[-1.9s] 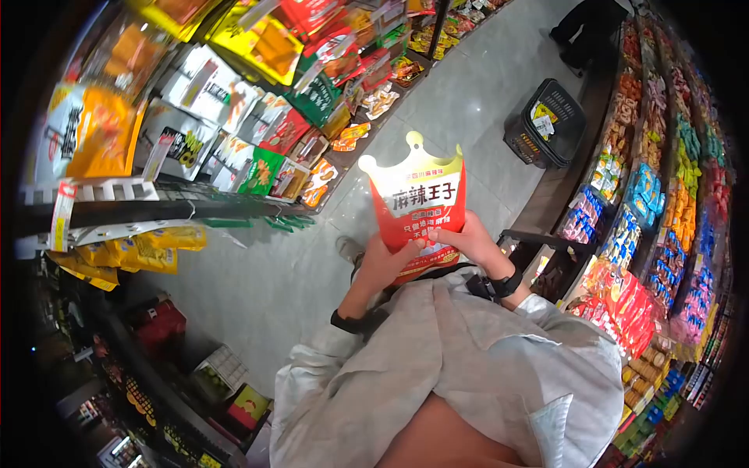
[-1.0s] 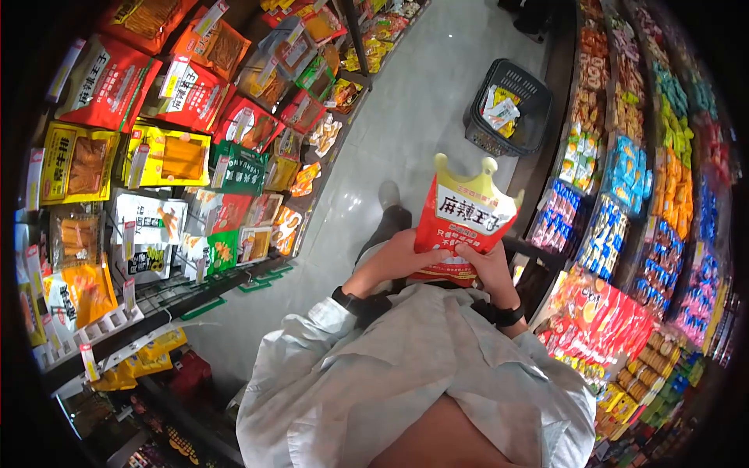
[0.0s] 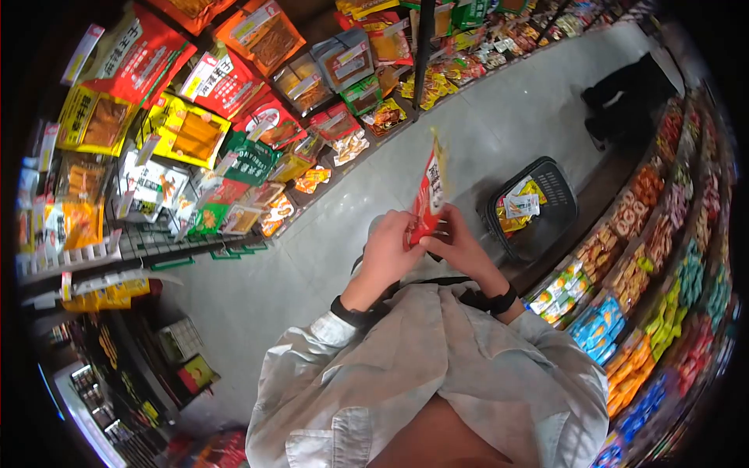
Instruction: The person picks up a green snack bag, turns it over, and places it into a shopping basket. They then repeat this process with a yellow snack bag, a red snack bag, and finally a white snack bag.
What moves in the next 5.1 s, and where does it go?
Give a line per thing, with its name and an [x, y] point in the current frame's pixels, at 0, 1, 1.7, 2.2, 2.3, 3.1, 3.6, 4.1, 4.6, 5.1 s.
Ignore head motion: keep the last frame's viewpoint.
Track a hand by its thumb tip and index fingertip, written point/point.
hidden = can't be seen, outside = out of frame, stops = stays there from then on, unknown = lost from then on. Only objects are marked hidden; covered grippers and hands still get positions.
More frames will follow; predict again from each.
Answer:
red crown-topped snack bag: [429, 193] [445, 235] [326, 287] [316, 282] [322, 279] [430, 213] [433, 205] [326, 244] [282, 276] [279, 241]
left hand: [424, 240]/[415, 221] [443, 259]/[437, 243] [330, 311]/[326, 292] [323, 308]/[318, 293] [329, 305]/[322, 290] [442, 237]/[430, 223] [437, 229]/[421, 209] [340, 278]/[303, 259] [276, 281]/[288, 268] [266, 253]/[280, 236]
right hand: [423, 241]/[432, 207] [460, 248]/[454, 234] [339, 299]/[332, 285] [332, 304]/[326, 288] [339, 299]/[331, 284] [451, 229]/[439, 218] [447, 220]/[438, 209] [337, 270]/[333, 248] [312, 281]/[307, 264] [310, 244]/[310, 245]

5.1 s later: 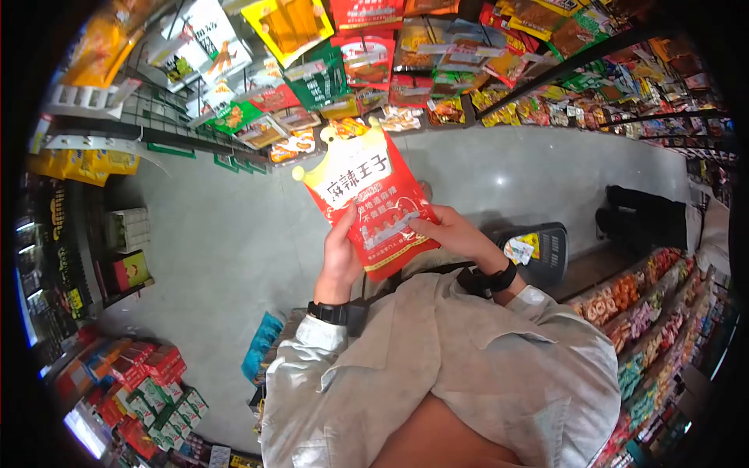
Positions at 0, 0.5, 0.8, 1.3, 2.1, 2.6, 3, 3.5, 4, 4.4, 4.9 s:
red crown-topped snack bag: [370, 199] [437, 135] [459, 130] [436, 101] [372, 26] [374, 18] [374, 10] outside stops
left hand: [349, 205]/[368, 192] [439, 140]/[436, 136] [465, 131]/[460, 130] [439, 105]/[436, 105] [353, 29]/[361, 34] [359, 25]/[365, 31] [359, 13]/[366, 21] outside/[352, 3] [333, 37]/[334, 36] [300, 151]/[304, 151] [317, 209]/[321, 209]
right hand: [412, 223]/[401, 220] [480, 157]/[467, 157] [494, 151]/[482, 151] [470, 116]/[466, 94] [398, 7]/outside outside outside outside [427, 80]/[427, 79] [472, 196]/[473, 199] [469, 170]/[467, 170]

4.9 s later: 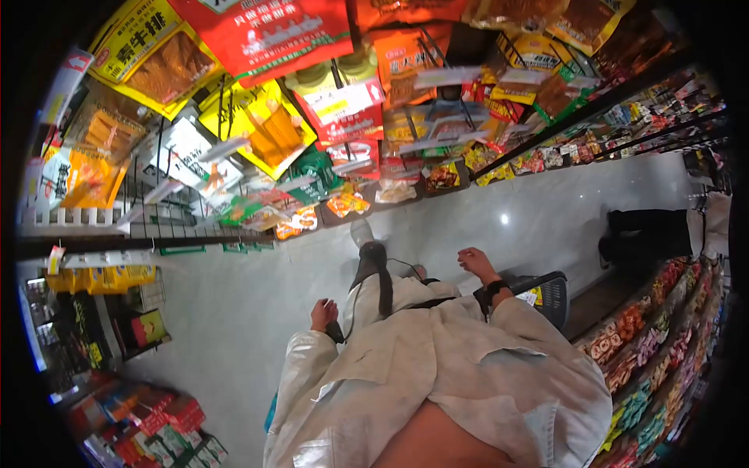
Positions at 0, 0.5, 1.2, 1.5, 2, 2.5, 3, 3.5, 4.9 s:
yellow snack bag with hand print: hidden [511, 310] [511, 310] [511, 310] [511, 310] [511, 310] [511, 310] [511, 310] [527, 313]
left hand: [323, 299]/[327, 298] [332, 349]/[331, 345] [314, 326]/[317, 328] [318, 318]/[320, 318] [341, 314]/[343, 318] [392, 311]/[386, 320] [464, 281]/[458, 283] [515, 346]/[503, 325] [498, 355]/[492, 326]
right hand: [459, 256]/[458, 254] [462, 308]/[462, 311] [446, 361]/[445, 357] [443, 383]/[440, 382] [457, 380]/[453, 382] [476, 375]/[472, 376] [506, 360]/[503, 359] [510, 320]/[506, 321] [522, 322]/[518, 321]

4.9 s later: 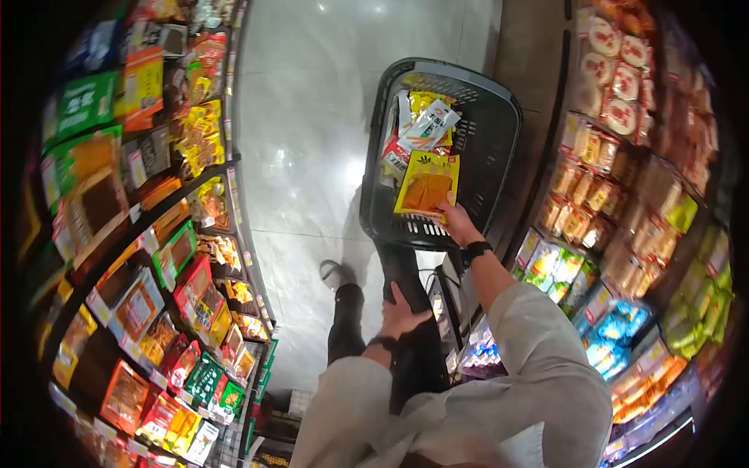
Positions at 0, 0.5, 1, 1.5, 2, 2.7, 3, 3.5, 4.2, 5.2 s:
yellow snack bag with hand print: [427, 185] [283, 388] [256, 464] [243, 466] [245, 462] outside outside outside outside outside
left hand: [428, 315]/[388, 283] [275, 408]/[266, 380] outside/[268, 465] outside/[249, 464] [251, 466]/[249, 459] outside/[292, 467] outside outside outside outside
right hand: [438, 202]/[435, 200] [333, 411]/[326, 389] outside/[269, 459] [251, 467]/[249, 461] [243, 460]/[242, 452] outside/[281, 465] outside outside outside outside

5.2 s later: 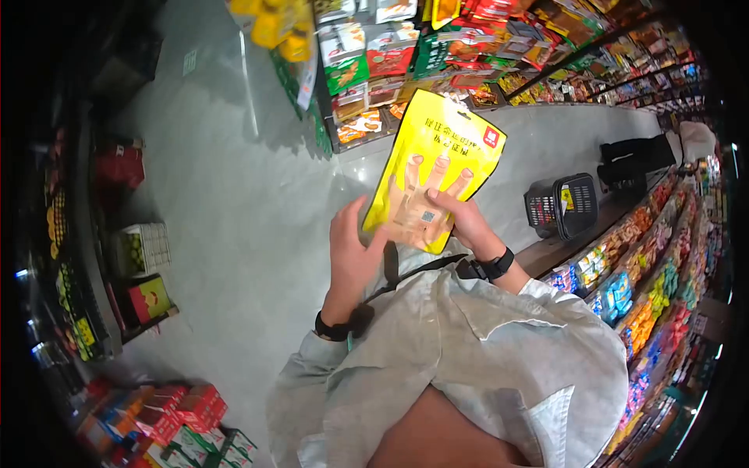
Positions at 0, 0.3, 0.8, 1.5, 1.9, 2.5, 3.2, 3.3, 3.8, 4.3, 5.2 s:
yellow snack bag with hand print: [433, 172] [522, 169] [571, 194] [550, 97] [505, 61] [535, 85] [543, 118] [541, 121] [496, 125] [472, 124] [470, 31]
left hand: [383, 228]/[367, 201] [502, 207]/[493, 188] [568, 199]/[572, 175] [553, 104]/[548, 89] [516, 65]/[511, 58] [553, 88]/[541, 81] [561, 117]/[551, 114] [559, 119]/[549, 115] [511, 128]/[499, 121] [483, 127]/[470, 120] [482, 31]/[453, 11]
right hand: [434, 192]/[427, 179] [536, 186]/[526, 171] [576, 201]/[569, 194] [582, 124]/[575, 113] [553, 83]/[549, 76] [565, 91]/[553, 86] [566, 120]/[554, 119] [563, 121]/[552, 121] [523, 124]/[513, 122] [498, 121]/[489, 121] [494, 31]/[482, 29]

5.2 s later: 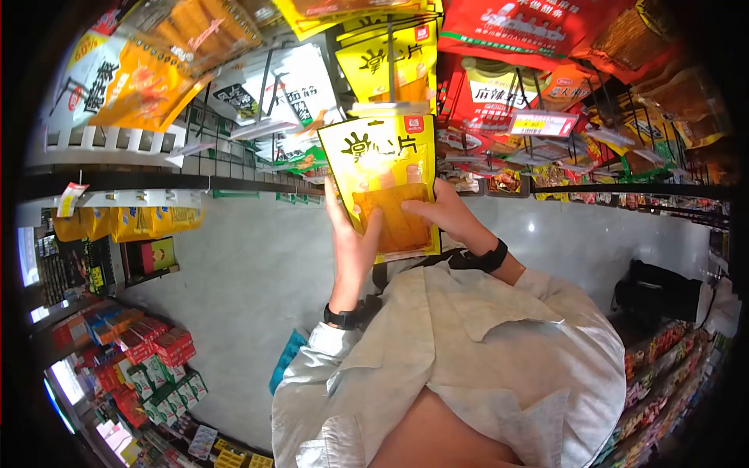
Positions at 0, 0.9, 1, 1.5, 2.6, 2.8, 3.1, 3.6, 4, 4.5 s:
yellow snack bag with hand print: [386, 187] [390, 140] [391, 131] [390, 88] [402, 100] stops
left hand: [375, 213]/[333, 180] [380, 165]/[348, 124] [380, 152]/[355, 113] [367, 145]/[348, 97] [421, 229]/[426, 204] [408, 264]/[413, 249] [389, 260]/[383, 256] [484, 269]/[480, 267] [465, 253]/[461, 252] [496, 312]/[492, 306]
right hand: [407, 206]/[403, 188] [409, 161]/[410, 133] [409, 151]/[420, 120] [426, 206]/[435, 196] [478, 364]/[479, 357] [487, 378]/[488, 372] [497, 382]/[498, 377] [518, 378]/[516, 375] [488, 384]/[485, 384] [533, 347]/[528, 348]

